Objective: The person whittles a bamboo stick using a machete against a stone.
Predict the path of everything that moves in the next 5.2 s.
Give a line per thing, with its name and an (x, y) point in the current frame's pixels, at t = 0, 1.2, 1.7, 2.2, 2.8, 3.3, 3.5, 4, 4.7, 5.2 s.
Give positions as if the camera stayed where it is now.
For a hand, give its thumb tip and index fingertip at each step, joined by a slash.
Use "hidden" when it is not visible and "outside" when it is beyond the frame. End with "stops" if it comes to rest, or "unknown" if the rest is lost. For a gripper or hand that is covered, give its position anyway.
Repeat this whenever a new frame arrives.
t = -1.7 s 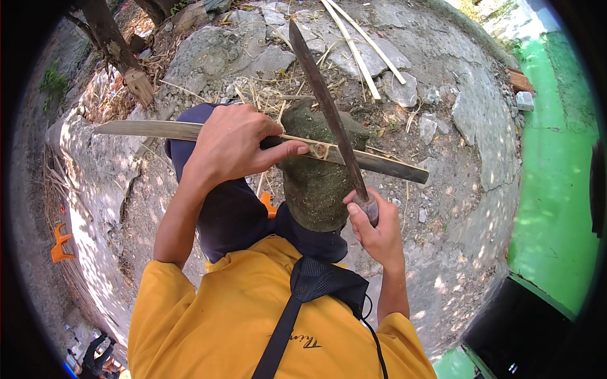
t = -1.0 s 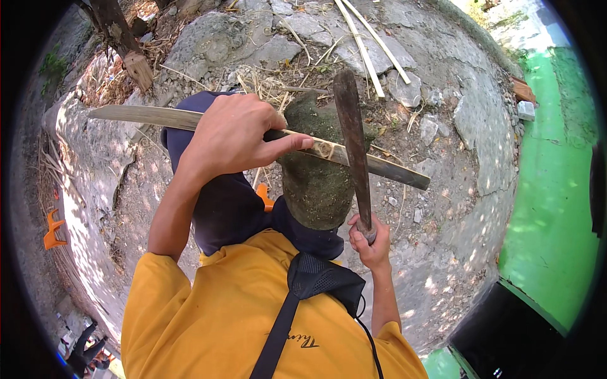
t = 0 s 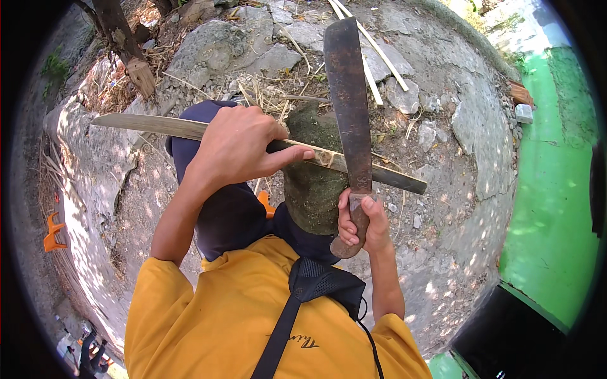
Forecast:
rusty machete: (355, 137) (398, 144) (396, 146) (393, 145) (384, 148) (387, 150) (377, 155) (355, 162) (345, 177) (338, 175)
split bamboo stick with a node: (266, 142) (271, 139) (270, 140) (269, 140) (270, 141) (268, 141) (271, 141) (275, 142) (277, 145) (278, 146)
left hand: (309, 153)/(266, 146) (311, 163)/(361, 162) (312, 168)/(354, 169) (306, 174)/(346, 172) (312, 170)/(356, 170) (302, 168)/(348, 167) (310, 165)/(328, 157) (312, 166)/(301, 142) (309, 164)/(292, 143) (309, 165)/(293, 143)
right hand: (364, 194)/(341, 204) (364, 213)/(364, 205) (362, 215)/(363, 207) (360, 217)/(362, 208) (359, 222)/(361, 214) (361, 227)/(361, 218) (364, 238)/(358, 227) (361, 248)/(354, 237) (360, 254)/(366, 227) (352, 253)/(366, 227)

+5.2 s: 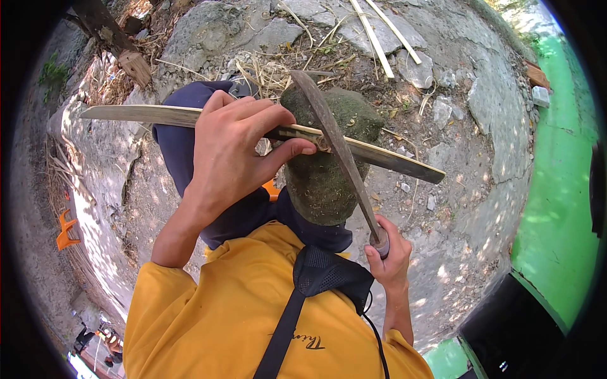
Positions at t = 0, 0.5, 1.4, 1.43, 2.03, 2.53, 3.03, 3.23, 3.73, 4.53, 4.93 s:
rusty machete: (343, 156) (355, 136) (366, 153) (367, 153) (364, 148) (362, 137) (354, 122) (370, 122) (366, 125) (358, 128) (366, 124)
right hand: (359, 244)/(375, 215) (365, 224)/(354, 207) (379, 237)/(390, 200) (378, 236)/(388, 199) (377, 225)/(385, 188) (381, 213)/(384, 171) (373, 190)/(376, 143) (381, 198)/(388, 154) unknown

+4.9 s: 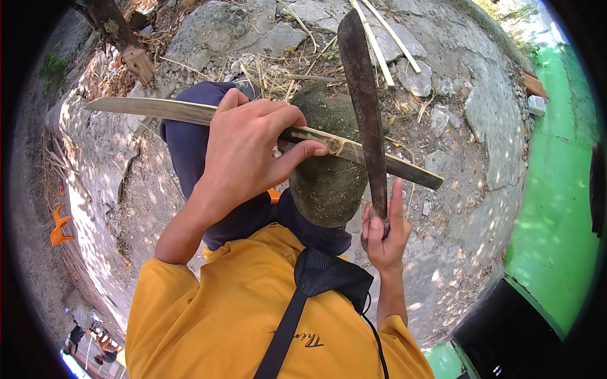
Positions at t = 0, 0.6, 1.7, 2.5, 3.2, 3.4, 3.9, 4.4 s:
rusty machete: (371, 131) (342, 157) (353, 130) (395, 152) (391, 158) (388, 163) (364, 159) (344, 166)
split bamboo stick with a node: (269, 128) (277, 130) (276, 129) (280, 129) stops
left hand: (320, 149)/(294, 127) (311, 149)/(291, 127) (314, 147)/(291, 127) (363, 162)/(335, 131) (349, 141)/(334, 128) (343, 154)/(331, 132) (334, 152)/(312, 127) (330, 159)/(309, 130)
right hand: (374, 215)/(391, 175) (358, 232)/(364, 210) (354, 219)/(367, 181) (379, 231)/(390, 192) (380, 238)/(391, 198) (382, 240)/(391, 197) (373, 237)/(381, 197) (364, 234)/(363, 212)

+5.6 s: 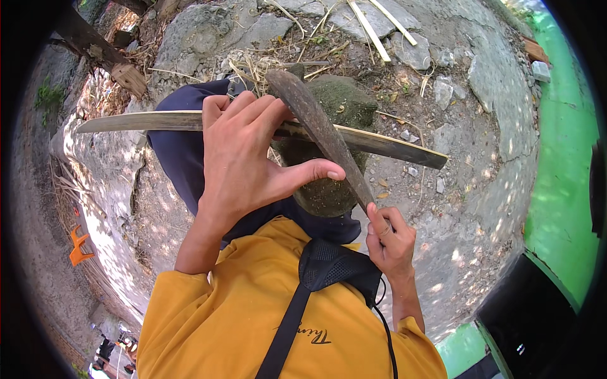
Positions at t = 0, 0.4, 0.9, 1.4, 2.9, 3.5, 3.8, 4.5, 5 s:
rusty machete: (336, 152) (332, 144) (332, 142) (330, 140) (336, 149) (334, 145) stops
left hand: (333, 174)/(292, 120) (330, 165)/(290, 113) (329, 160)/(286, 114) (329, 158)/(285, 115) (329, 170)/(291, 119) (338, 164)/(294, 118) (333, 163)/(292, 116) (331, 159)/(289, 116) (334, 157)/(294, 115)
right hand: (371, 225)/(363, 200) (369, 220)/(359, 193) (370, 218)/(359, 190) (370, 216)/(358, 188) (375, 221)/(366, 196) (374, 219)/(363, 193) (372, 219)/(362, 192) (372, 215)/(361, 189) (372, 211)/(362, 187)

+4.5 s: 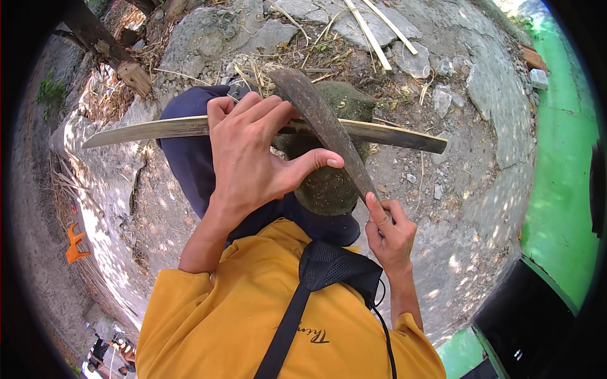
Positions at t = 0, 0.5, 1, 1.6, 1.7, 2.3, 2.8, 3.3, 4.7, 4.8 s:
rusty machete: (338, 144) (339, 144) (345, 149) (341, 152) (340, 151) (340, 151) (343, 156) (341, 152) (405, 142) (405, 142)
left hand: (336, 160)/(297, 119) (339, 158)/(302, 118) (338, 168)/(302, 116) (345, 170)/(306, 119) (343, 169)/(306, 120) (342, 167)/(303, 121) (341, 174)/(306, 120) (340, 169)/(303, 124) (343, 114)/(308, 124) (343, 115)/(308, 125)
right hand: (372, 217)/(362, 190) (372, 213)/(364, 189) (375, 219)/(371, 193) (377, 221)/(369, 196) (376, 222)/(368, 196) (375, 220)/(368, 195) (378, 224)/(370, 198) (374, 224)/(367, 198) (393, 217)/(408, 191) (394, 217)/(408, 190)

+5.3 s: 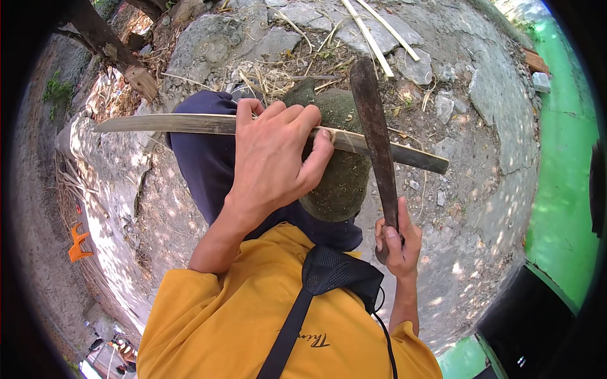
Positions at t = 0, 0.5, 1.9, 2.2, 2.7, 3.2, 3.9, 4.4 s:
rusty machete: (380, 157) (373, 163) (374, 165) (370, 167) (365, 165) (365, 161) (362, 153) (362, 149)
left hand: (330, 131)/(307, 128) (336, 147)/(309, 129) (335, 147)/(309, 129) (335, 146)/(309, 129) (353, 180)/(305, 134) unknown
right hand: (387, 227)/(397, 192) (391, 232)/(394, 193) (388, 236)/(392, 202) (386, 236)/(390, 203) (383, 234)/(387, 200) (382, 229)/(384, 191) (387, 219)/(386, 177) (389, 211)/(386, 167)

